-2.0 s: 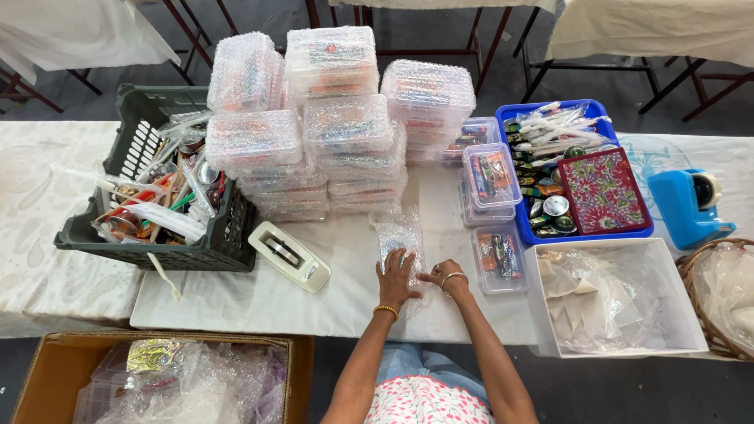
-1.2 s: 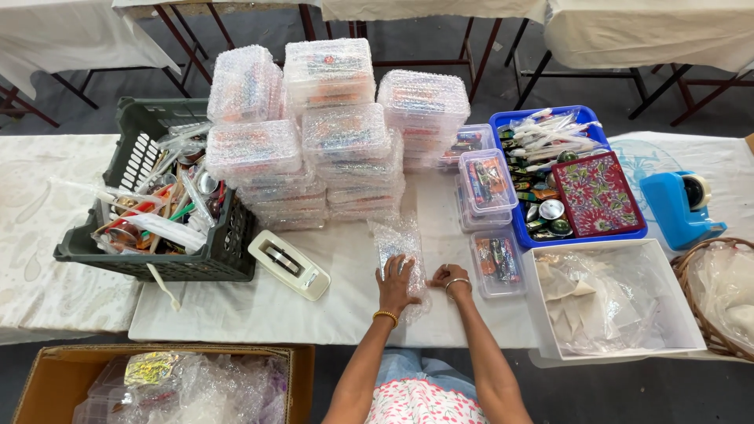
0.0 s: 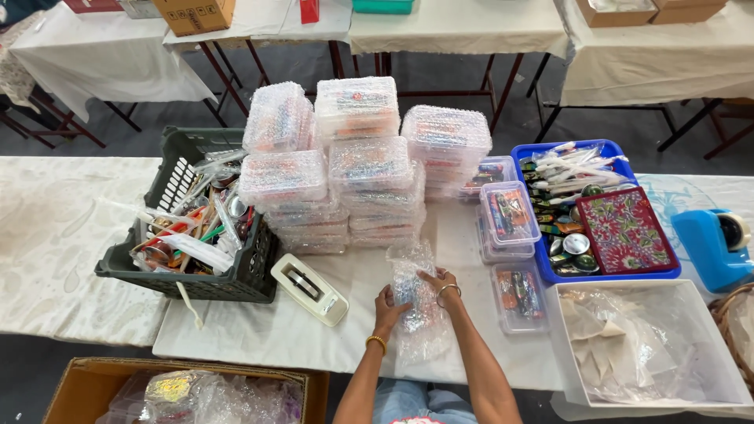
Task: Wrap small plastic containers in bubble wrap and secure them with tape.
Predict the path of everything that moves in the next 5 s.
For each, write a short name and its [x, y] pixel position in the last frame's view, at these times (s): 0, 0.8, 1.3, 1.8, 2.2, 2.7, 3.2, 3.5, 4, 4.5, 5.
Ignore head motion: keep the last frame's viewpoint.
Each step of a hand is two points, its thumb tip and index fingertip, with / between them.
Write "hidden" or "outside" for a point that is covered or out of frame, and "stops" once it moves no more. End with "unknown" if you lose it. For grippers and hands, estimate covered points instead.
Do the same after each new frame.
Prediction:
left hand: [411, 302]/[396, 283] [410, 258]/[403, 252] [414, 257]/[407, 250] [422, 257]/[413, 254] [417, 255]/[409, 252] [419, 258]/[412, 253] [417, 255]/[410, 252] [416, 254]/[410, 254] [421, 259]/[415, 257] [416, 257]/[412, 255] [400, 261]/[387, 235]
right hand: [418, 272]/[435, 267] [437, 251]/[437, 249] [341, 331]/[341, 319] [312, 290]/[318, 293] [325, 306]/[331, 313] [360, 340]/[362, 338] [428, 290]/[434, 289] [424, 282]/[437, 282] [434, 282]/[438, 268] [452, 264]/[446, 260] [423, 261]/[430, 254]

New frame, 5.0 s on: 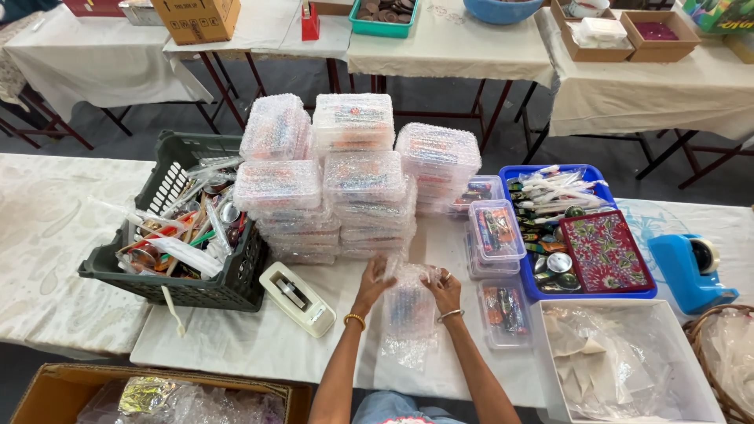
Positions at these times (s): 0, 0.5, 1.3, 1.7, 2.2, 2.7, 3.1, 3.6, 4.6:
left hand: [399, 277]/[386, 251] [401, 274]/[398, 270] [383, 273]/[397, 274] [407, 279]/[403, 263] [405, 273]/[400, 261] [416, 297]/[403, 274] [412, 294]/[400, 274] [412, 296]/[404, 271] [408, 278]/[405, 271]
right hand: [422, 278]/[428, 271] [422, 282]/[427, 269] [412, 273]/[418, 266] [413, 275]/[419, 260] [408, 281]/[412, 266] [415, 285]/[414, 278] [416, 288]/[414, 285] [417, 291]/[411, 283] [416, 295]/[409, 287]

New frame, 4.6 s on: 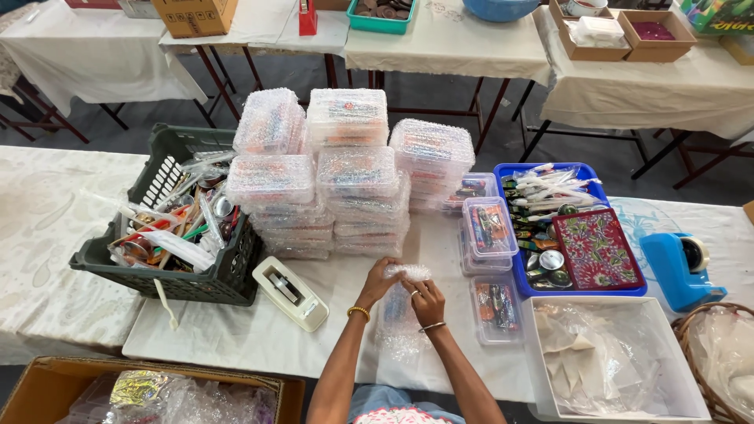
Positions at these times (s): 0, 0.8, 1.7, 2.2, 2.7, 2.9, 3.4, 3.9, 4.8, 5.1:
small plastic container in bubble wrap: [401, 306] [408, 302] [407, 294] [415, 292] [415, 289] [415, 292] [417, 296] [413, 293] [406, 296] [403, 294]
left hand: [404, 270]/[402, 263] [413, 279]/[405, 264] [409, 285]/[393, 257] [412, 278]/[402, 258] [416, 282]/[405, 260] [416, 283]/[405, 262] [415, 282]/[404, 261] [413, 280]/[402, 259] [406, 278]/[395, 257] [406, 277]/[395, 256]
right hand: [412, 286]/[405, 278] [418, 278]/[426, 268] [412, 282]/[424, 259] [395, 324]/[410, 315] [307, 303]/[310, 305] [307, 299]/[312, 306] [310, 313]/[315, 315] [332, 367]/[333, 362] [423, 278]/[419, 282] [412, 269]/[410, 275]

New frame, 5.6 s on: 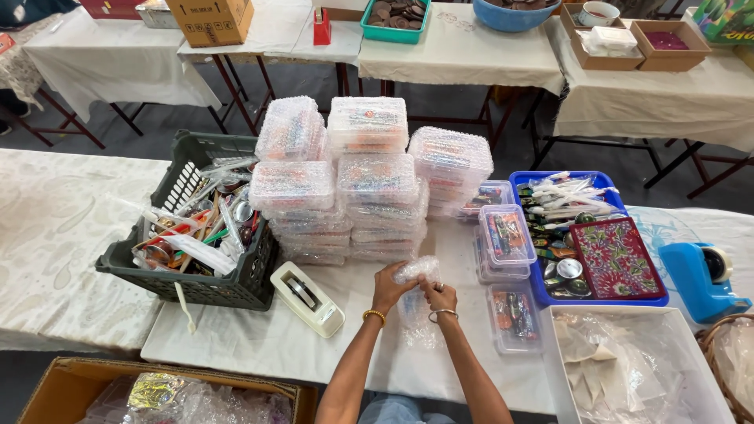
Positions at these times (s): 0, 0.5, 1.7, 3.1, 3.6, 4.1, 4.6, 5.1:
left hand: [418, 280]/[408, 261] [425, 282]/[406, 263] [412, 278]/[393, 266] [408, 299]/[395, 265] [409, 274]/[405, 264] [419, 275]/[412, 264] [414, 265]/[411, 262] [405, 265]/[404, 256]
right hand: [419, 277]/[423, 291] [419, 277]/[423, 290] [418, 290]/[432, 303] [416, 311]/[429, 267] [424, 273]/[427, 261] [427, 270]/[432, 255] [423, 276]/[426, 272] [419, 277]/[424, 266]

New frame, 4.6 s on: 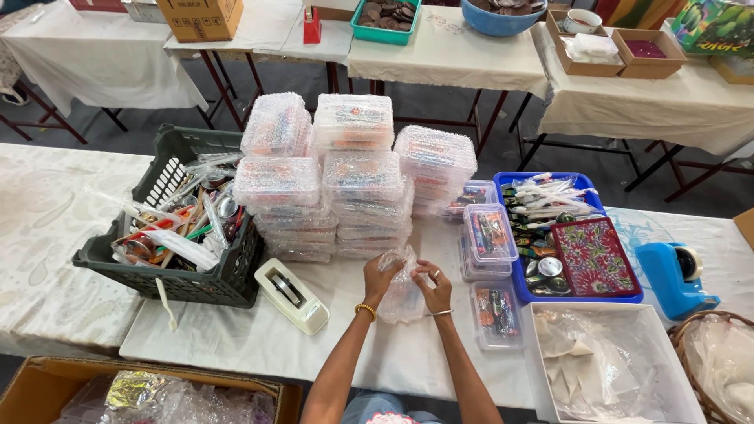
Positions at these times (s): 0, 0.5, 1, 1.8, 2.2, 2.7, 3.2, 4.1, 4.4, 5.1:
left hand: [404, 263]/[401, 259] [395, 262]/[394, 254] [394, 272]/[395, 263] [403, 273]/[401, 266] [406, 285]/[404, 262] [408, 283]/[403, 266] [402, 274]/[406, 261] [395, 264]/[396, 262] [401, 264]/[403, 261] [404, 268]/[402, 260]
right hand: [412, 273]/[416, 269] [409, 275]/[414, 264] [414, 269]/[421, 260] [405, 274]/[409, 263] [406, 273]/[410, 265] [412, 274]/[405, 263] [410, 271]/[411, 265] [400, 274]/[404, 259] [411, 263]/[412, 258] [405, 272]/[411, 254]

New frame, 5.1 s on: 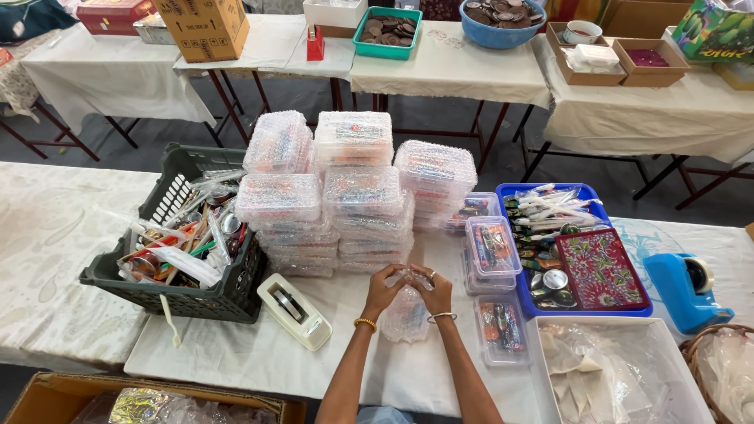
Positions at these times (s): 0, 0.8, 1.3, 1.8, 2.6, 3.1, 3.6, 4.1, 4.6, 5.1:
left hand: [407, 277]/[405, 269] [400, 277]/[398, 264] [400, 273]/[404, 269] [401, 273]/[401, 268] [402, 278]/[406, 272] [407, 298]/[390, 271] [409, 299]/[401, 277] [408, 288]/[403, 280] [410, 291]/[400, 280] [408, 293]/[397, 271]
right hand: [408, 281]/[414, 263] [407, 282]/[412, 264] [417, 271]/[415, 267] [413, 272]/[416, 268] [406, 285]/[412, 267] [409, 287]/[411, 281] [411, 297]/[410, 293] [413, 301]/[412, 296] [414, 286]/[442, 269] [412, 292]/[425, 275]

